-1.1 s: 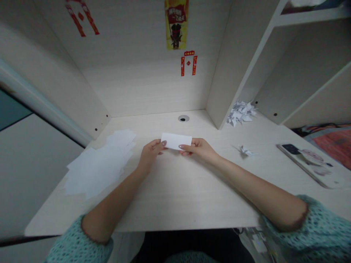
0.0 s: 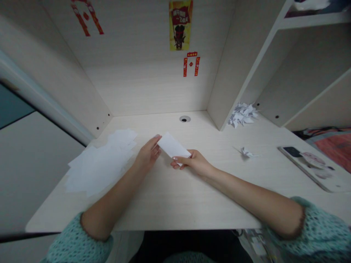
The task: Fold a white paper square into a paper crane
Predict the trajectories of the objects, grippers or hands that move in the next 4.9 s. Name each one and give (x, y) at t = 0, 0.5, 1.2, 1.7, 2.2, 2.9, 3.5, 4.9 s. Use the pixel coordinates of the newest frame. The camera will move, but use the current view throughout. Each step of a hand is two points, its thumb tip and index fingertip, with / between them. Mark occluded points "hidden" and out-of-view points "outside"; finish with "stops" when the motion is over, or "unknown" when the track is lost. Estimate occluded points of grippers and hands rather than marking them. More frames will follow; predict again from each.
white paper square: (174, 148) (178, 140) (177, 148) (178, 148) (178, 149) (180, 147) (177, 148) (173, 147)
left hand: (157, 137)/(159, 136) (161, 138)/(165, 140) (176, 155)/(175, 145) (175, 155)/(175, 144) (177, 157)/(176, 145) (178, 157)/(178, 146) (179, 158)/(175, 145) (170, 146)/(173, 143)
right hand: (174, 160)/(172, 161) (180, 149)/(181, 153) (184, 143)/(185, 145) (181, 149)/(185, 135) (181, 148)/(184, 135) (183, 147)/(179, 145) (180, 152)/(179, 156) (185, 145)/(186, 139)

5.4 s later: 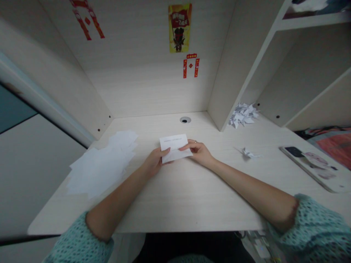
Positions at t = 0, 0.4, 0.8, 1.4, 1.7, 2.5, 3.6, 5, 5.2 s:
left hand: (172, 149)/(175, 145) (172, 152)/(179, 148) (172, 150)/(176, 144) (173, 151)/(175, 144) (173, 151)/(174, 145) (173, 152)/(174, 145) (172, 150)/(174, 145) (180, 157)/(179, 152) (174, 151)/(178, 151)
right hand: (183, 155)/(181, 150) (186, 144)/(184, 144) (183, 148)/(187, 143) (184, 147)/(183, 142) (184, 146)/(183, 142) (185, 146)/(183, 140) (178, 152)/(178, 158) (183, 147)/(185, 155) (182, 148)/(185, 156)

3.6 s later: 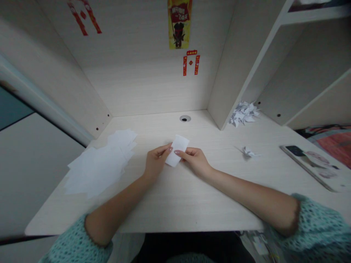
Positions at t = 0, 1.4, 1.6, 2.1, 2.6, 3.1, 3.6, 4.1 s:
left hand: (172, 150)/(174, 144) (180, 157)/(179, 152) (173, 151)/(177, 151) (177, 154)/(176, 158) (180, 155)/(179, 156) (179, 156)/(180, 155) (180, 158)/(180, 157) (178, 153)/(176, 148)
right hand: (178, 152)/(178, 158) (183, 147)/(184, 155) (181, 148)/(184, 156) (179, 152)/(181, 156) (182, 148)/(183, 153) (187, 142)/(188, 146) (198, 130)/(199, 135) (180, 149)/(179, 153)

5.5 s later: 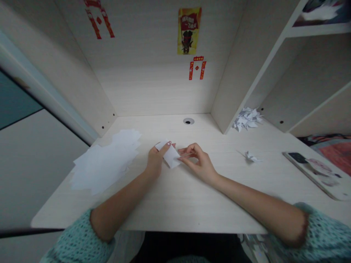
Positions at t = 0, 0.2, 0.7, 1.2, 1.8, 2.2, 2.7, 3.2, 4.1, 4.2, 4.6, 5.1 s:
white paper square: (169, 154) (174, 159) (179, 159) (183, 148) (180, 148) (182, 145) (181, 147) (184, 146) (180, 146) (179, 146) (179, 151) (179, 151)
left hand: (171, 144)/(172, 144) (177, 150)/(178, 150) (175, 148)/(178, 151) (175, 147)/(178, 145) (179, 153)/(180, 148) (175, 148)/(176, 146) (167, 143)/(168, 137) (175, 148)/(170, 136) (172, 145)/(174, 141) (172, 145)/(175, 141) (177, 151)/(178, 145) (177, 151)/(179, 148)
right hand: (181, 159)/(187, 155) (181, 158)/(184, 153) (185, 155)/(191, 154) (190, 146)/(188, 143) (180, 162)/(180, 143) (193, 143)/(189, 147) (198, 146)/(190, 143) (197, 145)/(191, 139) (192, 144)/(191, 138) (191, 146)/(191, 141) (189, 148)/(189, 143) (190, 148)/(189, 143)

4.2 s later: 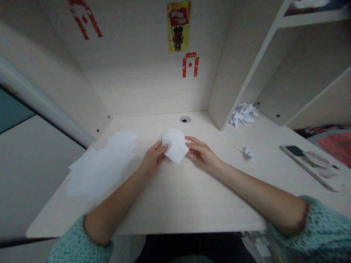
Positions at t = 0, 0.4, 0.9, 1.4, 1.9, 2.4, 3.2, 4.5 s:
white paper square: (175, 145) (175, 151) stops
left hand: (168, 145)/(171, 141) (173, 151)/(175, 145) (173, 151)/(175, 147) (172, 151)/(176, 149) (170, 147)/(159, 131) (169, 147)/(166, 136) (171, 148)/(168, 136) (170, 148)/(170, 141)
right hand: (188, 145)/(187, 140) (186, 147)/(185, 142) (186, 147)/(185, 142) (186, 148)/(183, 143) (185, 150)/(180, 143) (182, 159)/(177, 143) (186, 145)/(181, 142) (181, 155)/(179, 146)

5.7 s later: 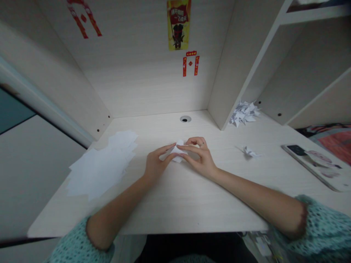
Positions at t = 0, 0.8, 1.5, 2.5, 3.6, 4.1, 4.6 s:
left hand: (177, 154)/(176, 144) (179, 156)/(180, 150) (174, 151)/(176, 149) (179, 155)/(180, 155) (175, 151)/(173, 158) (179, 155)/(179, 158) (180, 157)/(180, 163)
right hand: (182, 155)/(178, 146) (179, 160)/(175, 154) (180, 155)/(181, 155) (182, 150)/(179, 151) (182, 152)/(181, 153) (182, 151)/(181, 153) (182, 151)/(183, 156)

